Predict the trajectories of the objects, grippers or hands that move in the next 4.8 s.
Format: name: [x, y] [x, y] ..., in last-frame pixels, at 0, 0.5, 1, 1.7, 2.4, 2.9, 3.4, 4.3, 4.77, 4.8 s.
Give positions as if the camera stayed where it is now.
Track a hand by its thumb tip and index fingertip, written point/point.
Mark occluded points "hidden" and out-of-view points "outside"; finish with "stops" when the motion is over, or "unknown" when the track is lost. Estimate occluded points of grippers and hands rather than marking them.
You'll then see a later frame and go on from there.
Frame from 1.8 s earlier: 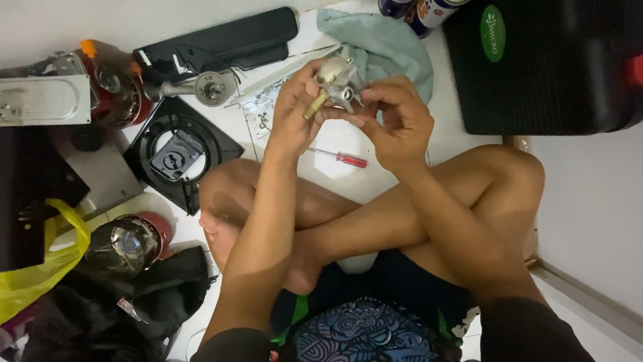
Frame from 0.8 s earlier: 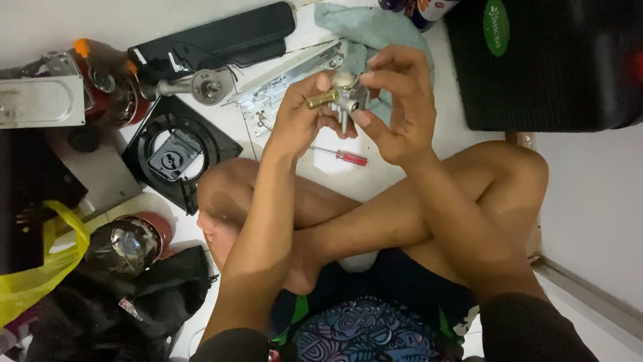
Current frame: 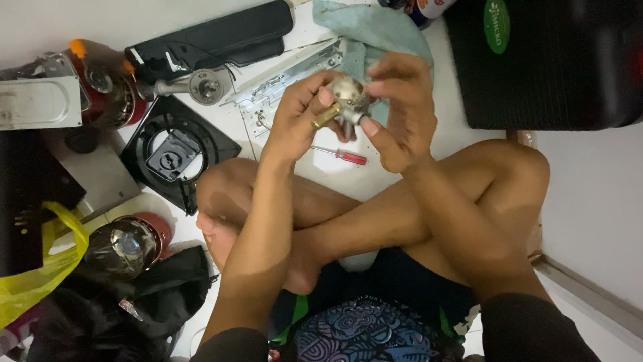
silver gas regulator valve: [346, 99] [333, 80] [341, 82] [360, 101] [371, 107] [362, 92] [352, 92] [342, 83] [342, 94] [340, 94]
left hand: [330, 92]/[352, 85] [334, 108]/[316, 57] [341, 111]/[323, 61] [355, 142]/[366, 79] [364, 138]/[365, 86] [359, 120]/[350, 78] [339, 84]/[335, 73] [347, 108]/[334, 62] [342, 113]/[347, 75] [340, 112]/[347, 74]
right hand: [367, 122]/[370, 87] [376, 110]/[380, 86] [374, 104]/[375, 92] [401, 84]/[397, 81] [404, 79]/[388, 82] [388, 66]/[378, 74] [370, 77]/[352, 65] [372, 72]/[373, 54] [363, 86]/[363, 82] [364, 87]/[363, 83]

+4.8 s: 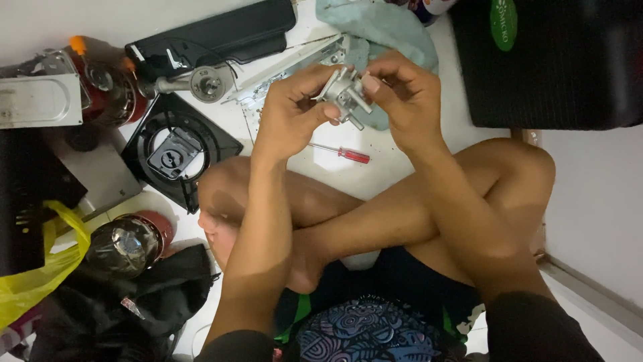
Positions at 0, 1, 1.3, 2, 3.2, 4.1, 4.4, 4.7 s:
silver gas regulator valve: [344, 93] [345, 95] [345, 95] [344, 94] [350, 78] [348, 65] [336, 67] [337, 69]
left hand: [343, 112]/[350, 72] [356, 143]/[348, 63] [357, 143]/[346, 63] [356, 141]/[344, 59] [351, 116]/[324, 37] [333, 88]/[322, 43] [315, 76]/[314, 41] [318, 73]/[315, 45]
right hand: [367, 85]/[366, 81] [370, 89]/[367, 78] [371, 87]/[368, 77] [369, 85]/[366, 75] [374, 83]/[375, 74] [370, 81]/[372, 85] [346, 101]/[356, 106] [345, 106]/[351, 107]

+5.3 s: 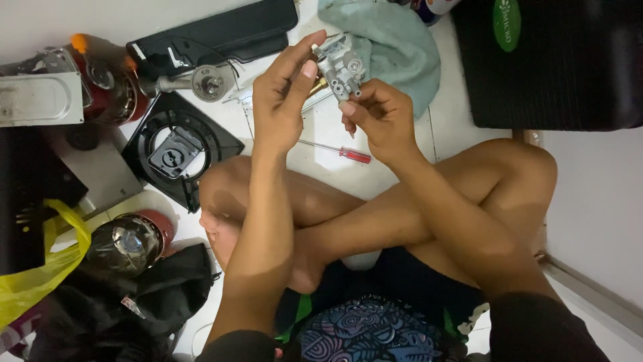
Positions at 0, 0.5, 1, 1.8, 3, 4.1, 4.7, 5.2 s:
silver gas regulator valve: [341, 68] [344, 69] [346, 68] [342, 73] [354, 76] [376, 93] [374, 83] [361, 75]
left hand: [313, 69]/[321, 40] [322, 75]/[325, 40] [325, 86]/[327, 43] [326, 83]/[324, 47] [329, 74]/[323, 45] [368, 105]/[361, 74] [363, 97]/[355, 69] [341, 80]/[335, 53]
right hand: [346, 108]/[355, 107] [343, 110]/[352, 110] [342, 109]/[352, 109] [359, 101]/[371, 93] [380, 80]/[387, 82] [380, 97]/[371, 67] [408, 77]/[375, 60] [382, 90]/[383, 62]

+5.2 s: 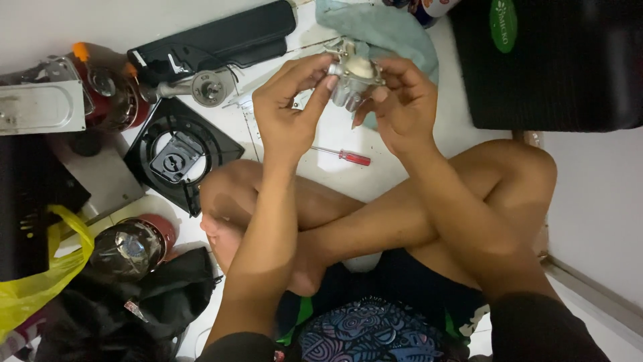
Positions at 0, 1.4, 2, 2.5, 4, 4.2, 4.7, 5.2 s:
silver gas regulator valve: [355, 78] [332, 73] [333, 72] [352, 88] [241, 69] [248, 71] [254, 84] [255, 88]
red-handled screwdriver: [341, 155] [341, 155] [341, 155] [341, 155] [341, 165] [348, 158] [348, 136] [349, 135]
left hand: [335, 83]/[328, 58] [337, 98]/[324, 52] [346, 97]/[324, 39] [359, 106]/[349, 57] [208, 69]/[232, 35] [217, 69]/[233, 37] [253, 99]/[252, 47] [260, 109]/[258, 67]
right hand: [376, 92]/[377, 64] [349, 104]/[359, 78] [360, 87]/[363, 81] [371, 86]/[360, 82] [357, 182]/[363, 184] [369, 172]/[363, 177] [377, 155]/[355, 151] [378, 149]/[357, 153]

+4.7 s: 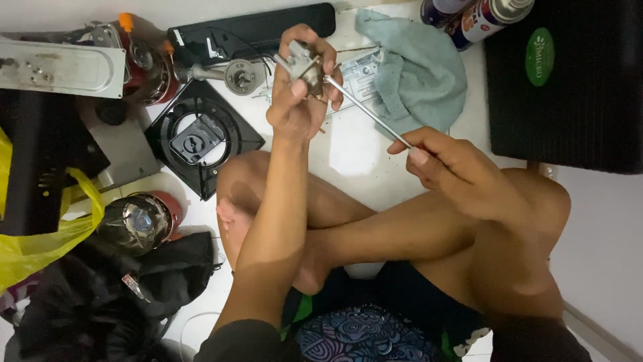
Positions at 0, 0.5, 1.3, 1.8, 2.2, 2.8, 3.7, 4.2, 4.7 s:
silver gas regulator valve: [305, 69] [309, 73] [309, 79] [298, 74] [300, 74] [299, 79] [300, 71] [295, 71] [292, 65]
red-handled screwdriver: [394, 135] [395, 134] [400, 134] [384, 136] [381, 132] [379, 146] [377, 131] [376, 121] [369, 118]
left hand: [302, 84]/[310, 34] [310, 95]/[317, 53] [325, 105]/[322, 60] [308, 94]/[313, 63] [305, 92]/[317, 66] [309, 100]/[319, 74] [305, 83]/[320, 68] [293, 71]/[312, 59] [291, 64]/[309, 57]
right hand: [415, 158]/[391, 152] [417, 153]/[393, 154] [427, 147]/[401, 155] [405, 145]/[398, 172] [399, 155]/[394, 169] [399, 147]/[401, 183] [389, 143]/[405, 160] [384, 130]/[404, 129] [385, 125]/[382, 145]

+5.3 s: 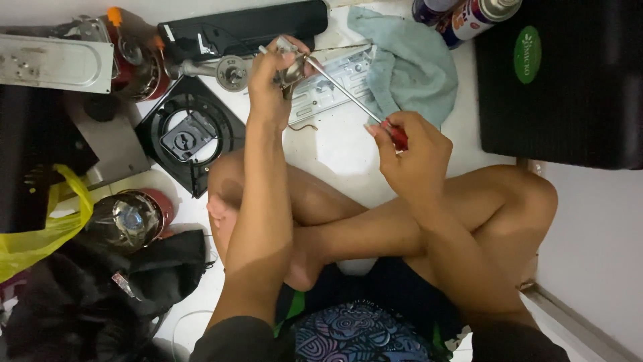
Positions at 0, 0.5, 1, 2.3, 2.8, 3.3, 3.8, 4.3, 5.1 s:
silver gas regulator valve: [289, 62] [286, 59] [282, 58] [288, 63] [295, 59] [297, 61] stops
red-handled screwdriver: [371, 116] [368, 115] [369, 118] [371, 122] [375, 116] [377, 116] [384, 117] [387, 121] [382, 119]
left hand: [285, 59]/[304, 50] [285, 63]/[306, 48] [289, 77]/[304, 50] [297, 83]/[308, 55] [303, 80]/[315, 50] [300, 77]/[315, 52] [318, 84]/[319, 50] [315, 87]/[317, 53] [311, 87]/[317, 55]
right hand: [371, 125]/[387, 127] [383, 130]/[385, 137] [378, 138]/[387, 131] [373, 142]/[385, 135] [391, 126]/[386, 140] [382, 134]/[396, 126] [391, 136]/[401, 122] [389, 140]/[399, 130] [384, 139]/[397, 129]

